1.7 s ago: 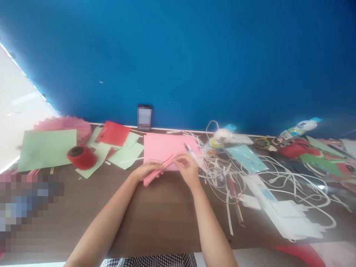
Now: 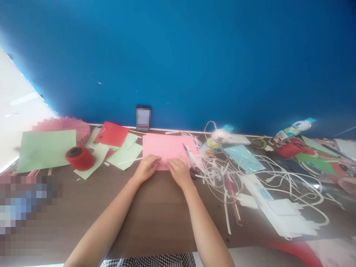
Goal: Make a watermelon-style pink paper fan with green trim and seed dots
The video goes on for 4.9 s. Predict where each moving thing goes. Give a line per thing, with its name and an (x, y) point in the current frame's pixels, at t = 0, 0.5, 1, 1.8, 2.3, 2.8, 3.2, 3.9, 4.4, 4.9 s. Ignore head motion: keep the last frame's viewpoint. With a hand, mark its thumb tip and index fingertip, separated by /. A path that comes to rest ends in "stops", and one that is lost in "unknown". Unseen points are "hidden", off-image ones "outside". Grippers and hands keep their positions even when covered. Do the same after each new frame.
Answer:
pleated pink paper strip with green trim: (164, 163) (163, 165) (161, 165) (163, 165) (167, 163) (171, 174) (153, 176) (156, 166) (157, 164) (152, 163)
left hand: (159, 162)/(163, 158) (162, 164)/(163, 162) (159, 162)/(162, 162) (160, 162)/(159, 162) (162, 163)/(161, 164) (166, 174)/(162, 176) (151, 177)/(152, 176) (155, 164)/(156, 155) (152, 160)/(154, 156) (157, 163)/(156, 158)
right hand: (169, 163)/(166, 159) (169, 164)/(167, 165) (167, 164)/(164, 163) (173, 162)/(169, 161) (179, 157)/(181, 160) (183, 159)/(182, 156) (155, 176)/(157, 178) (161, 169)/(160, 175) (166, 170)/(164, 171) (166, 172)/(160, 169)

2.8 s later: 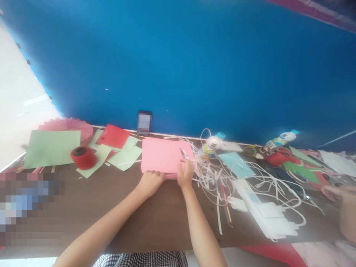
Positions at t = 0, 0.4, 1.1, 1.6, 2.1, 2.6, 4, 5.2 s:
pleated pink paper strip with green trim: (169, 176) (152, 177) (155, 168) (156, 166) (151, 165) (148, 164) (154, 161) (159, 162)
left hand: (164, 175)/(160, 177) (150, 178)/(151, 177) (154, 165)/(155, 158) (152, 162)/(153, 158) (156, 165)/(155, 161) (152, 162)/(152, 158) (157, 161)/(157, 156) (159, 166)/(162, 164)
right hand: (180, 162)/(179, 160) (154, 177)/(155, 179) (160, 170)/(158, 176) (164, 171)/(162, 173) (164, 173)/(158, 171) (161, 172)/(160, 169) (166, 170)/(162, 168) (168, 153)/(167, 154)

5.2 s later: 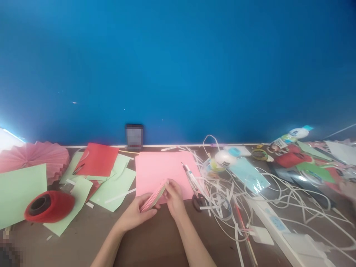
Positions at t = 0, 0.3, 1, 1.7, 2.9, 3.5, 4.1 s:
pleated pink paper strip with green trim: (155, 197) (152, 185) (143, 185) stops
left hand: (157, 208)/(161, 200) (143, 188)/(141, 180) (143, 184)/(145, 182) (144, 186)/(144, 179) (143, 184)/(142, 177) (144, 185)/(142, 178) (143, 185)/(140, 178)
right hand: (167, 181)/(165, 181) (170, 181)/(170, 175) (158, 192)/(158, 190) (155, 192)/(155, 188) (159, 190)/(162, 189) (158, 189)/(160, 188) (157, 190)/(159, 186)

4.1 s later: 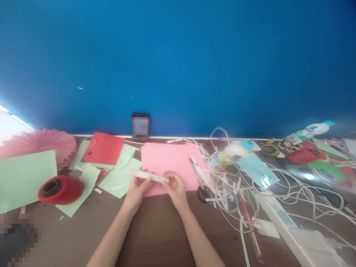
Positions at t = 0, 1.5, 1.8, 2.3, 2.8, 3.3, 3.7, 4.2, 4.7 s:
left hand: (151, 175)/(147, 168) (146, 173)/(147, 167) (145, 172)/(147, 170) (144, 171)/(147, 167) (152, 175)/(153, 171) (155, 176)/(154, 171) (152, 175)/(153, 170) (148, 173)/(149, 169) (155, 179)/(153, 175)
right hand: (164, 180)/(166, 176) (168, 179)/(165, 179) (167, 179)/(168, 173) (169, 178)/(170, 178) (163, 182)/(160, 177) (161, 182)/(159, 178) (163, 182)/(160, 178) (162, 184)/(160, 175) (159, 188)/(157, 180)

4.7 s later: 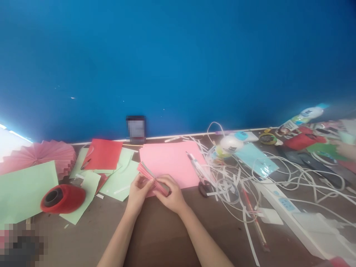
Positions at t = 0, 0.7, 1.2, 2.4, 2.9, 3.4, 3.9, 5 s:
pleated pink paper strip with green trim: (154, 179) (150, 178) (151, 191) (152, 192) (155, 184) stops
left hand: (154, 179)/(152, 175) (151, 177)/(154, 172) (150, 178)/(155, 174) (152, 179)/(155, 176) (149, 176)/(153, 176) (157, 190)/(154, 181) (155, 185)/(150, 184) (154, 183)/(153, 180)
right hand: (158, 188)/(156, 180) (160, 189)/(151, 181) (158, 194)/(151, 185) (153, 197)/(156, 197) (158, 186)/(164, 193) (160, 186)/(165, 183) (162, 187)/(163, 185) (165, 181)/(164, 185)

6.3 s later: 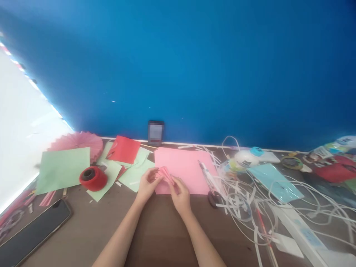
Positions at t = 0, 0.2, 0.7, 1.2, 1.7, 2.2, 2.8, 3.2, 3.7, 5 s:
pleated pink paper strip with green trim: (165, 176) (171, 175) (170, 175) (172, 174) (175, 172) (178, 171) stops
red thread spool: (93, 178) (93, 178) (98, 177) (167, 179) (167, 179) (166, 181) (165, 184) (160, 182) (162, 184) (162, 189)
left hand: (162, 176)/(160, 169) (149, 173)/(149, 167) (111, 174)/(90, 166) (160, 182)/(160, 165) (169, 185)/(165, 167) (174, 190)/(165, 173) (171, 189)/(166, 173) (169, 186)/(159, 167) (164, 185)/(165, 171) (166, 196)/(164, 169)
right hand: (172, 183)/(170, 176) (176, 180)/(174, 175) (175, 181)/(181, 170) (174, 190)/(177, 175) (178, 184)/(179, 174) (180, 184)/(177, 182) (177, 182)/(175, 181) (183, 181)/(180, 182) (189, 182)/(186, 183) (236, 199)/(235, 201)

